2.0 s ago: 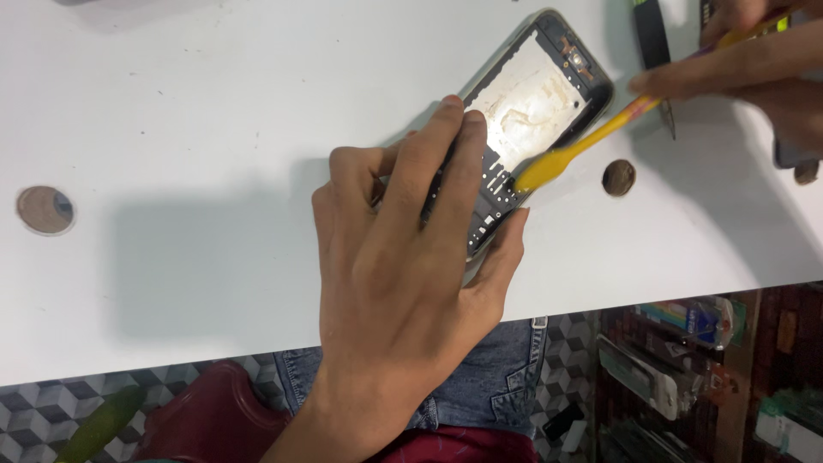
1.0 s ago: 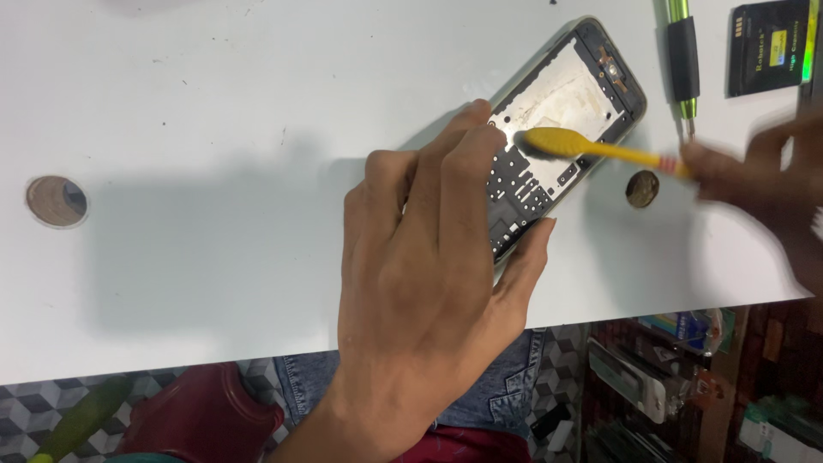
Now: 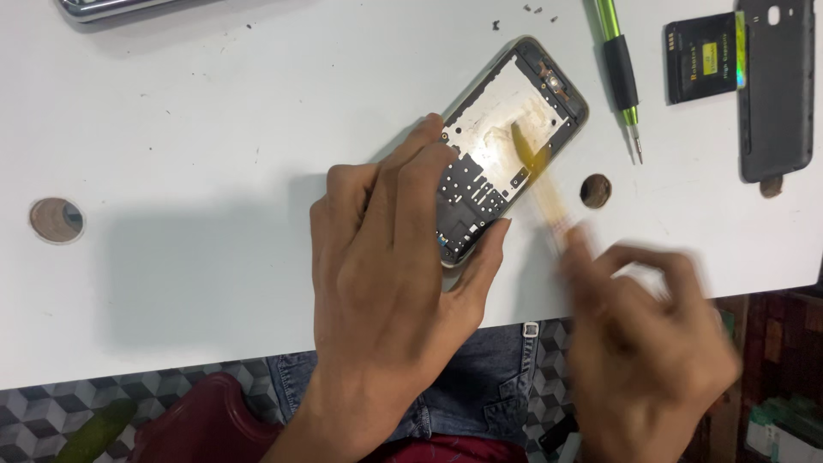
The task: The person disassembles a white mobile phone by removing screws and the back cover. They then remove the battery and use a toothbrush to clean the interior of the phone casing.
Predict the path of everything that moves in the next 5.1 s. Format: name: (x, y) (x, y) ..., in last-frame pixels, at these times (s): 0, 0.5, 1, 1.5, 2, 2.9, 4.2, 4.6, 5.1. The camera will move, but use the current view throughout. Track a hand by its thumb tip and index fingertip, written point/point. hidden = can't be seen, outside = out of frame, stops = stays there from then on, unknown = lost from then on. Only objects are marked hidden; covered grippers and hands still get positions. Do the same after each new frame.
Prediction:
yellow and purple toothbrush: (566, 238) (610, 227) (628, 148) (521, 194) (558, 164) (636, 28) (618, 114) (658, 180) (589, 189)
left hand: (499, 227)/(441, 146) (497, 231)/(441, 146) (494, 233)/(442, 155) (496, 235)/(444, 159) (501, 229)/(451, 157) (500, 234)/(452, 156) (496, 234)/(439, 123) (493, 235)/(445, 160) (502, 239)/(427, 121)
right hand: (582, 238)/(576, 216) (622, 251)/(616, 238) (648, 199)/(654, 170) (536, 192)/(515, 143) (603, 205)/(593, 186) (643, 66)/(598, 63) (656, 172)/(645, 121) (683, 229)/(672, 168) (663, 216)/(620, 192)

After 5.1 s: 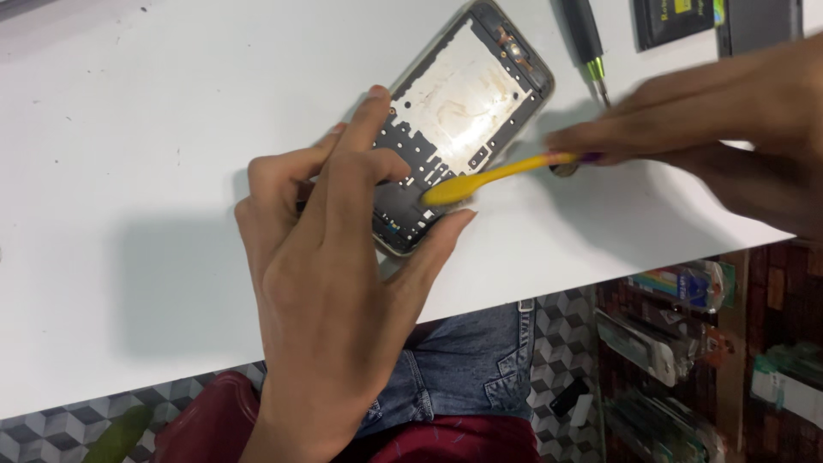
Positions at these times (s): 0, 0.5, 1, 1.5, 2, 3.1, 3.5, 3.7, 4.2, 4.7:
opened phone chassis: (442, 129) (448, 128) (456, 131) (463, 111) (448, 98) (392, 186) (395, 187) (394, 187) (395, 180) (382, 185)
yellow and purple toothbrush: (576, 157) (587, 108) (566, 154) (547, 168) (584, 251) (585, 184) (606, 159) (572, 249) (589, 206) (548, 172)
left hand: (474, 222)/(374, 96) (478, 220)/(380, 99) (484, 233)/(413, 149) (490, 277)/(429, 156) (465, 264)/(434, 170) (431, 276)/(437, 175) (425, 287)/(441, 175) (424, 288)/(434, 173) (431, 277)/(424, 165) (428, 273)/(431, 98)
right hand: (656, 180)/(610, 158) (610, 157)/(553, 144) (611, 156)/(540, 155) (566, 167)/(497, 171) (638, 285)/(579, 240) (603, 204)/(563, 187) (643, 199)/(603, 182) (625, 257)/(571, 239) (640, 220)/(594, 203) (587, 212)/(542, 182)

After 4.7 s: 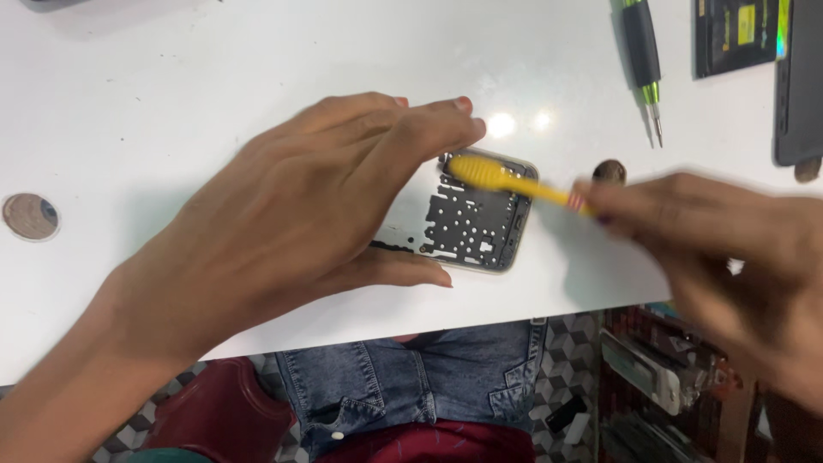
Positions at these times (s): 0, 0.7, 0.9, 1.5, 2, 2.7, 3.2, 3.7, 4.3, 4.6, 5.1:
yellow and purple toothbrush: (586, 206) (561, 229) (625, 191) (615, 209) (809, 91) (697, 91) stops
green and black screwdriver: (638, 18) (638, 18) (638, 18) (638, 18) (638, 18) (642, 40) (753, 258) (712, 279) (671, 172) (673, 145) (685, 169)
left hand: (450, 299)/(472, 123) (446, 298)/(483, 100) (447, 295)/(480, 121) (452, 282)/(492, 124) (457, 272)/(480, 166) (467, 272)/(477, 183) (467, 259)/(471, 176) (473, 256)/(467, 180) (469, 264)/(457, 177) (466, 271)/(458, 180) (463, 269)/(458, 180)
right hand: (621, 245)/(576, 208) (598, 248)/(557, 233) (635, 241)/(607, 224) (675, 255)/(628, 206) (727, 203)/(728, 159) (642, 106)/(658, 94) (683, 270)/(655, 243) (641, 286)/(631, 260) (609, 205)/(623, 164) (641, 216)/(658, 150) (640, 224)/(667, 151)

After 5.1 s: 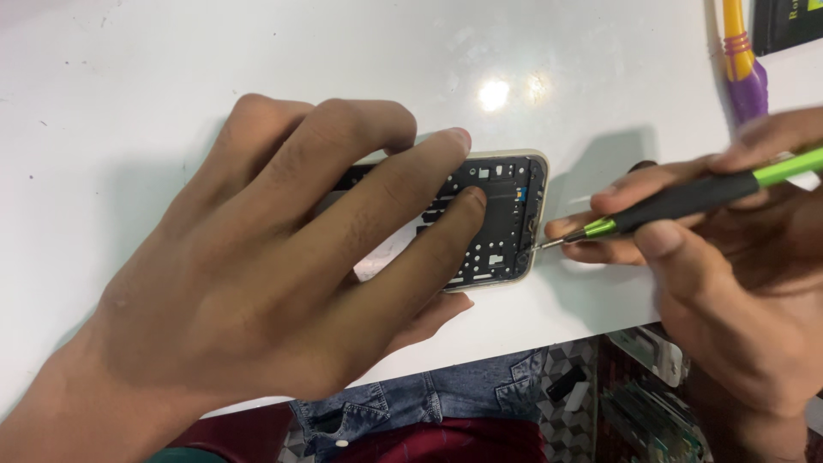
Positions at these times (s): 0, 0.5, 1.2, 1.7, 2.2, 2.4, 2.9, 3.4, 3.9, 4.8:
green and black screwdriver: (739, 184) (741, 304) (564, 392) (659, 384) (622, 395) (606, 397) (579, 388) (645, 394) (699, 273) (610, 380)
left hand: (465, 299)/(454, 197) (468, 293)/(452, 196) (473, 256)/(447, 176) (478, 267)/(443, 178) (485, 269)/(438, 175) (482, 267)/(442, 180) (492, 274)/(446, 183) (457, 214)/(457, 178) (472, 268)/(460, 182) (456, 242)/(451, 173)
right hand: (660, 228)/(693, 144) (632, 290)/(583, 273) (586, 372)/(554, 331) (643, 359)/(583, 326) (629, 375)/(574, 325) (631, 381)/(579, 333) (582, 376)/(572, 350) (633, 399)/(636, 386) (640, 296)/(628, 276) (560, 347)/(582, 322)

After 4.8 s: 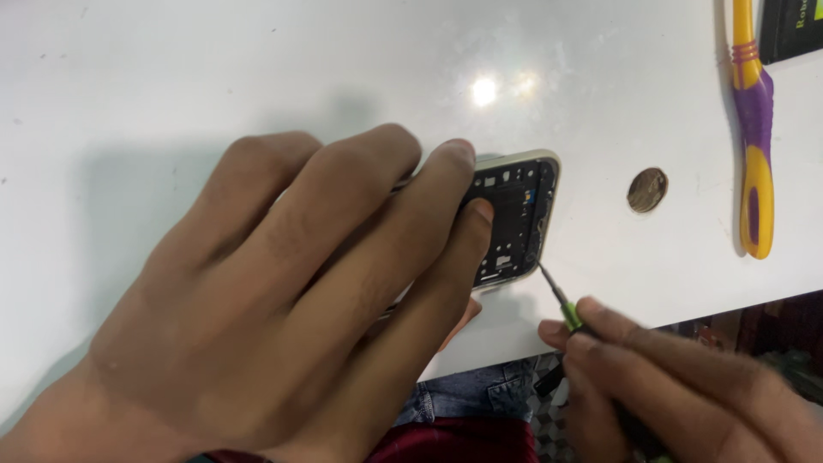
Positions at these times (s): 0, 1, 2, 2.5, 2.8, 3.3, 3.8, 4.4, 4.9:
opened phone chassis: (405, 242) (411, 242) (417, 246) (415, 246) (416, 241) (416, 241) (402, 239) (405, 257) (391, 262)
green and black screwdriver: (637, 431) (732, 314) (731, 359) (684, 393) (669, 391) (778, 288) (750, 186) (741, 180) (780, 205)
left hand: (467, 270)/(465, 195) (467, 320)/(463, 215) (471, 269)/(496, 230) (466, 271)/(479, 224) (467, 270)/(480, 227) (470, 252)/(480, 212) (462, 261)/(480, 208) (460, 271)/(477, 175) (462, 270)/(471, 176)
right hand: (564, 366)/(588, 341) (690, 311)/(675, 312) (692, 309)/(688, 296) (629, 347)/(647, 328) (623, 341)/(634, 319) (703, 237)/(685, 214) (728, 199)/(683, 203) (716, 189)/(678, 183) (694, 157)/(656, 149)

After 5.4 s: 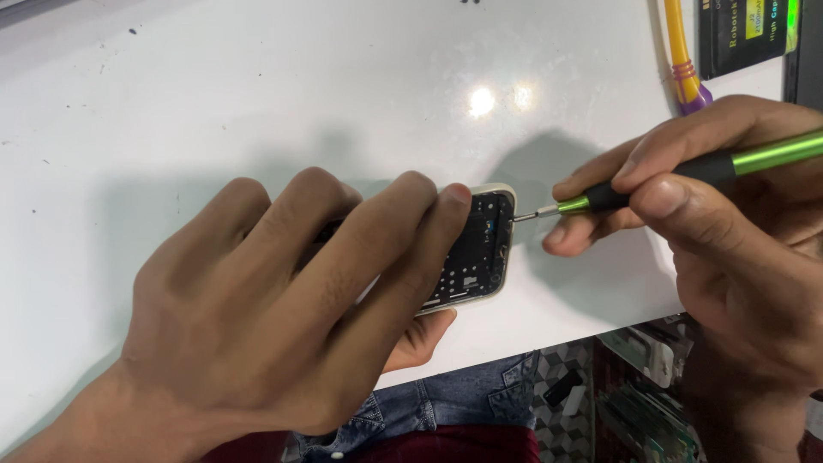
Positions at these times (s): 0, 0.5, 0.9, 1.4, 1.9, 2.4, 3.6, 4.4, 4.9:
opened phone chassis: (379, 261) (382, 254) (377, 253) (383, 258) (382, 258) (382, 260) (428, 241) (414, 226) (371, 189)
green and black screwdriver: (714, 168) (739, 227) (717, 283) (735, 237) (705, 172) (666, 134) (613, 384) (668, 144) (757, 224)
left hand: (441, 268)/(437, 189) (438, 267)/(434, 189) (447, 282)/(430, 194) (449, 293)/(441, 203) (445, 290)/(442, 204) (438, 289)/(447, 217) (438, 249)/(463, 217) (435, 330)/(502, 86) (489, 394)/(406, 140)
right hand: (665, 193)/(645, 192) (671, 258)/(655, 233) (626, 227)/(599, 212) (685, 237)/(662, 225) (655, 195)/(634, 187) (645, 156)/(609, 163) (518, 274)/(554, 223) (572, 184)/(599, 133) (790, 245)/(716, 222)

